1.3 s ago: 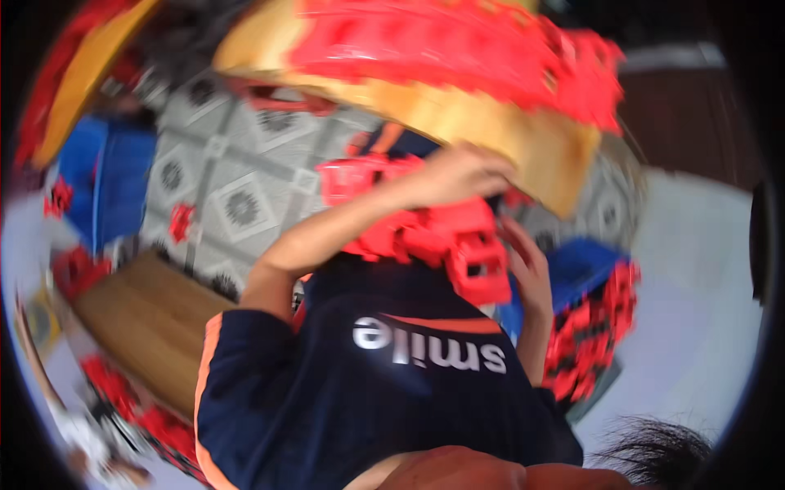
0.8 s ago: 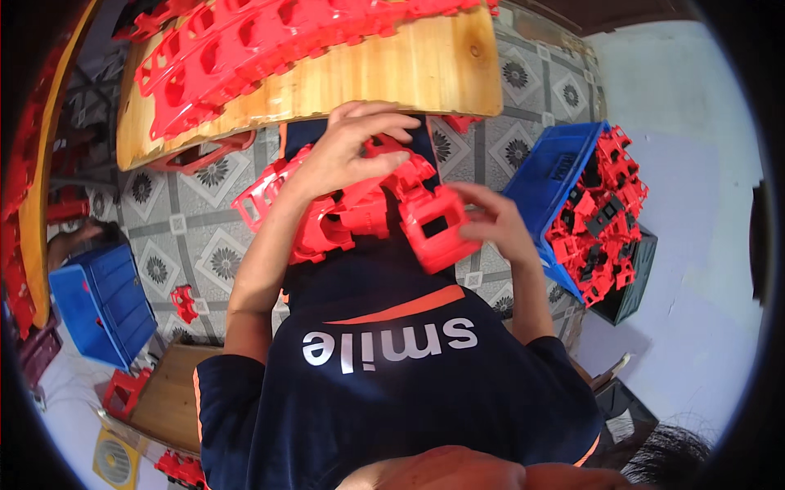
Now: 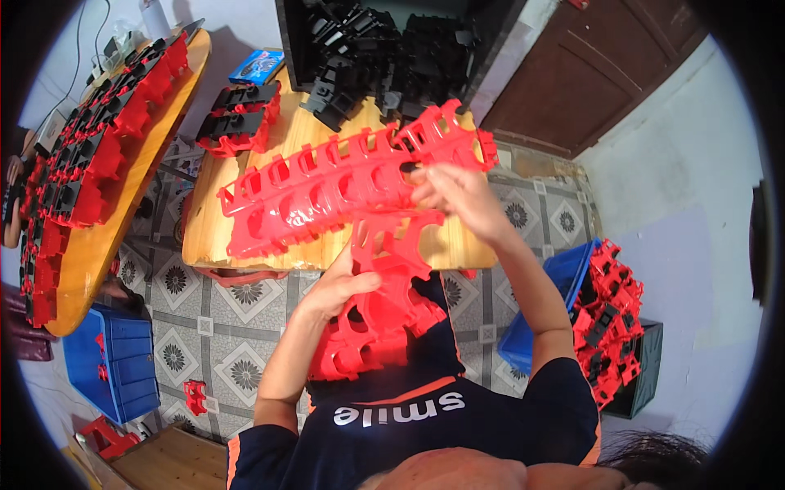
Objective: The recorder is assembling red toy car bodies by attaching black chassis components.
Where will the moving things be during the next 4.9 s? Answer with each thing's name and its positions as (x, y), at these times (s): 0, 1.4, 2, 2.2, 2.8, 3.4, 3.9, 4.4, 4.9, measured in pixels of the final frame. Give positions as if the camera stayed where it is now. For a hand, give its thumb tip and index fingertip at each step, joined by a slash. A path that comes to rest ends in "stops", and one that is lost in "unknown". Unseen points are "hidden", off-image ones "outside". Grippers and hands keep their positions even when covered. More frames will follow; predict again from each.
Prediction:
red toy car body: (392, 251) (344, 258) (353, 231) (358, 229) (347, 239) (295, 213) (70, 292) hidden hidden
black chassis: hidden (392, 197) (391, 206) (373, 210) (359, 235) (304, 209) (62, 282) hidden hidden
red toy car body: (466, 145) (466, 145) (466, 145) (466, 145) (466, 145) (466, 145) (466, 145) (466, 145) (449, 136)
left hand: (384, 287)/(375, 221) (289, 240)/(365, 203) (318, 231)/(317, 183) (329, 233)/(323, 186) (355, 240)/(292, 178) (304, 215)/(255, 184) (55, 293)/(48, 296) (43, 249)/(48, 252) (463, 187)/(467, 152)
right hand: (432, 171)/(412, 175) (403, 184)/(398, 166) (421, 234)/(434, 215) (399, 239)/(417, 226) (382, 241)/(400, 213) (353, 220)/(338, 176) (351, 231)/(339, 153) (425, 212)/(412, 199) (462, 161)/(459, 162)

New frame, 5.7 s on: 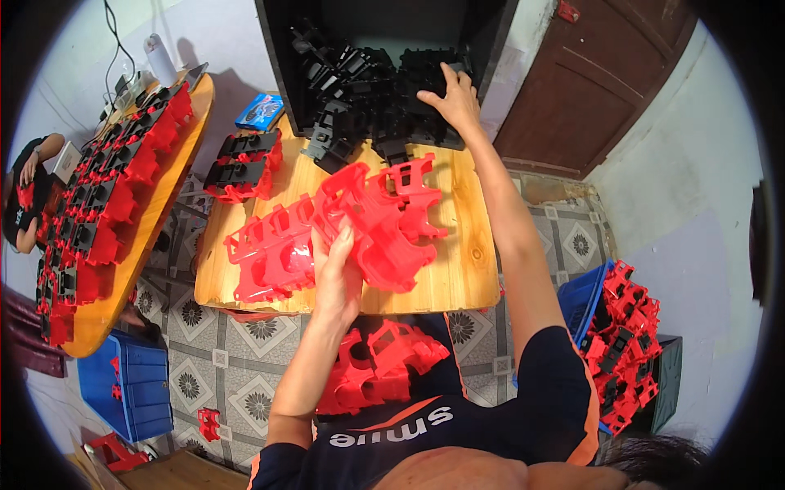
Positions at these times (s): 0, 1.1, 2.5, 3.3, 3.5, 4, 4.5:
red toy car body: (380, 227) (354, 311) (329, 285) (214, 335) (120, 403) hidden hidden
black chassis: hidden (405, 269) (353, 270) (218, 334) (110, 414) hidden hidden
left hand: (345, 229)/(331, 210) (311, 305)/(344, 251) (337, 285)/(294, 223) (334, 350)/(198, 308) (145, 391)/(127, 390) (116, 357)/(108, 357) (274, 314)/(252, 291)
right hand: (428, 91)/(442, 74) (388, 250)/(372, 238) (363, 305)/(381, 274) (311, 296)/(310, 240) (278, 359)/(240, 278) (387, 277)/(376, 267) (424, 214)/(427, 206)

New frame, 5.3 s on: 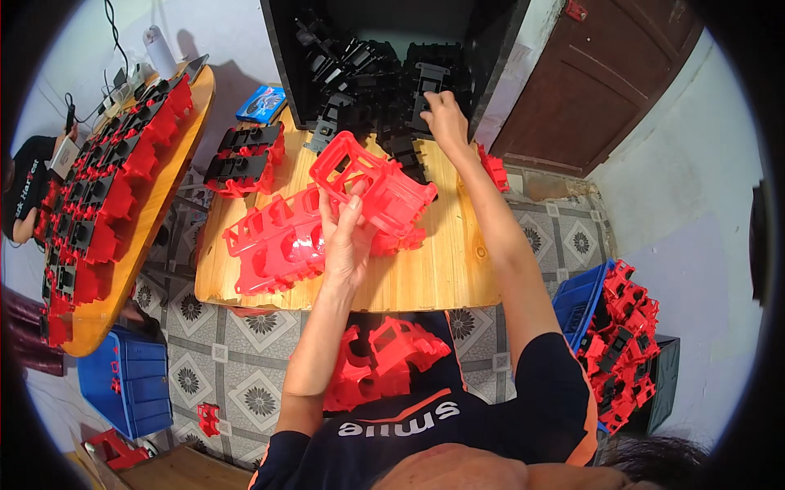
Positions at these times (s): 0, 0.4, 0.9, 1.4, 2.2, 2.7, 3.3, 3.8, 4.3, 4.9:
red toy car body: (374, 187) (381, 200) (377, 225) (365, 240) (114, 482) hidden hidden hidden hidden hidden
black chassis: (428, 96) (404, 164) (386, 238) (365, 259) (105, 483) hidden hidden hidden hidden hidden
red toy car body: hidden hidden hidden hidden (378, 209) (378, 209) (397, 206) (380, 219) (358, 230) (361, 239)
black chassis: (402, 153) (402, 153) (402, 153) (402, 153) (402, 153) (402, 153) (402, 153) (432, 151) (411, 167) (388, 230)
left hand: (356, 198)/(328, 183) (358, 209)/(328, 183) (381, 237)/(335, 186) (363, 235)/(319, 191) (101, 468)/outside (110, 409)/(109, 408) (380, 255)/(384, 219) (354, 231)/(324, 205) (320, 232)/(338, 212) (347, 244)/(321, 208)
right hand: (426, 110)/(427, 99) (444, 176)/(430, 159) (431, 243)/(407, 229) (376, 203)/(369, 172) (343, 284)/(328, 250) (399, 244)/(393, 236) (410, 225)/(409, 215) (458, 152)/(453, 142) (419, 182)/(422, 166) (400, 271)/(397, 249)

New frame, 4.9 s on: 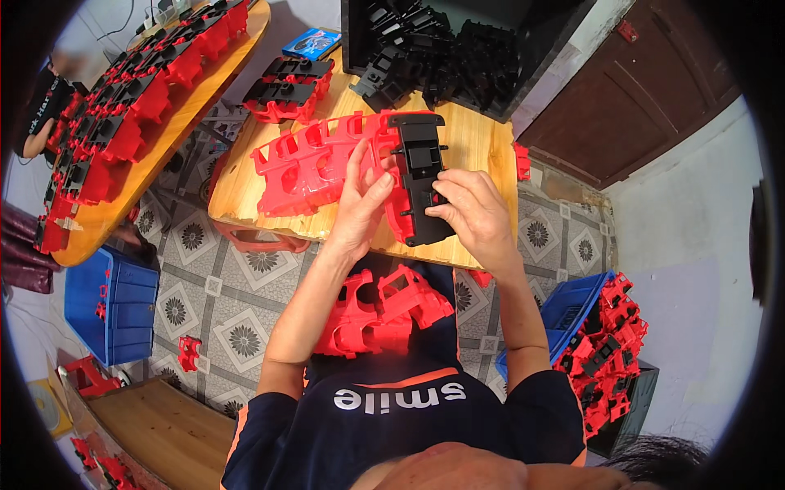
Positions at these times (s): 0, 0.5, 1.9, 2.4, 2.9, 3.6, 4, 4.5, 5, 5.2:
red toy car body: (399, 178) (403, 199) (77, 411) hidden hidden hidden hidden hidden hidden hidden
black chassis: (423, 178) (417, 198) (69, 407) hidden hidden hidden hidden hidden hidden hidden
red toy car body: hidden hidden (395, 162) (395, 162) (411, 155) (385, 196) (351, 221) (368, 235) stops
black chassis: hidden hidden hidden hidden hidden (386, 79) (453, 170) (458, 178) (403, 214) (395, 213)
left hand: (390, 175)/(365, 141) (410, 197)/(371, 142) (69, 387)/(76, 409) (125, 260)/(129, 259) (383, 203)/(393, 163) (376, 213)/(342, 172) (300, 224)/(327, 200) (339, 226)/(315, 191) (370, 231)/(324, 181) (371, 235)/(323, 181)
right hand: (436, 211)/(441, 186) (430, 166)/(442, 143) (351, 225)/(333, 210) (398, 224)/(392, 213) (431, 173)/(432, 165) (406, 65)/(402, 61) (454, 204)/(456, 192) (461, 164)/(457, 155) (416, 233)/(435, 224) (407, 235)/(426, 229)

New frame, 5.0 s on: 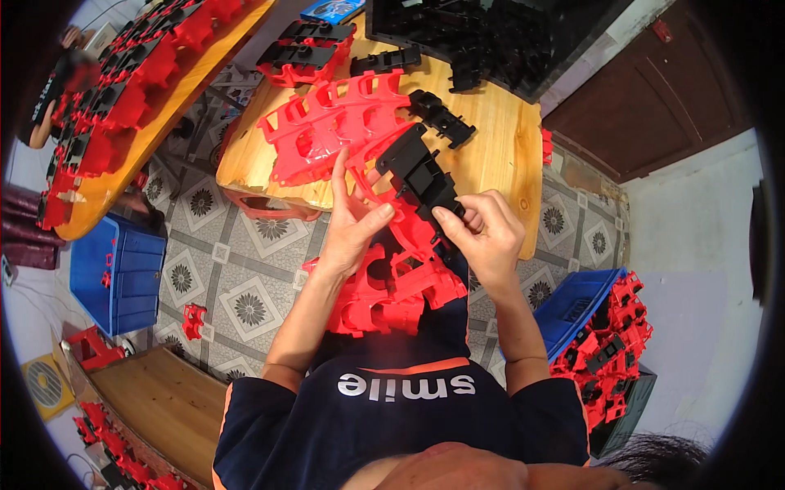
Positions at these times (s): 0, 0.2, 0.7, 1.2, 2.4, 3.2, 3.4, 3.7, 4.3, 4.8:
red toy car body: (399, 206) (394, 208) (391, 211) (375, 200) (127, 444) hidden hidden hidden hidden hidden
black chassis: (427, 190) (417, 189) (398, 205) (379, 206) (119, 443) hidden hidden hidden hidden hidden
red toy car body: (385, 104) (385, 104) (385, 104) (385, 104) (385, 104) (385, 104) (389, 114) (422, 97) (386, 180) (356, 213)
black chassis: (442, 119) (442, 119) (442, 119) (442, 119) (442, 119) (442, 119) (442, 119) (442, 119) (448, 118) (483, 153)
red toy car body: hidden hidden hidden hidden hidden (358, 111) (358, 111) (380, 91) (373, 97) (373, 97)
left hand: (389, 205)/(342, 149) (391, 210)/(341, 149) (384, 180)/(361, 144) (365, 165)/(349, 131) (113, 431)/(139, 445) (123, 319)/(115, 324) (361, 168)/(357, 126) (370, 153)/(388, 124) (348, 200)/(352, 163) (305, 228)/(340, 187)
right hand: (439, 212)/(460, 204) (429, 213)/(450, 208) (400, 164)/(402, 140) (411, 131)/(402, 96) (353, 213)/(342, 199) (458, 143)/(462, 132) (399, 137)/(404, 125) (435, 119)/(433, 111) (440, 99)/(455, 86) (489, 176)/(502, 161)

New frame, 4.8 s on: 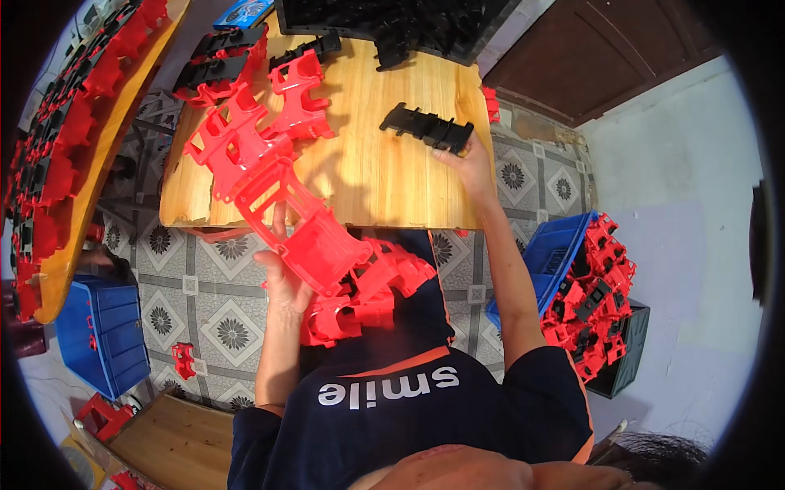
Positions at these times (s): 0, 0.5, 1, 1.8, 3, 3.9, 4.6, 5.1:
red toy car body: (300, 227) (322, 215) (335, 201) (319, 230) hidden outside hidden hidden
black chassis: (427, 129) (419, 140) (366, 181) (336, 212) hidden outside hidden hidden
left hand: (252, 256)/(282, 199) (287, 230)/(293, 187) (316, 203)/(303, 166) (309, 199)/(282, 164) unknown
right hand: (437, 151)/(448, 133) (418, 134)/(403, 127) (387, 206)/(405, 195) (323, 181)/(319, 151) (262, 221)/(240, 209) (295, 138)/(289, 129) (297, 159)/(290, 147) (368, 224)/(358, 207)

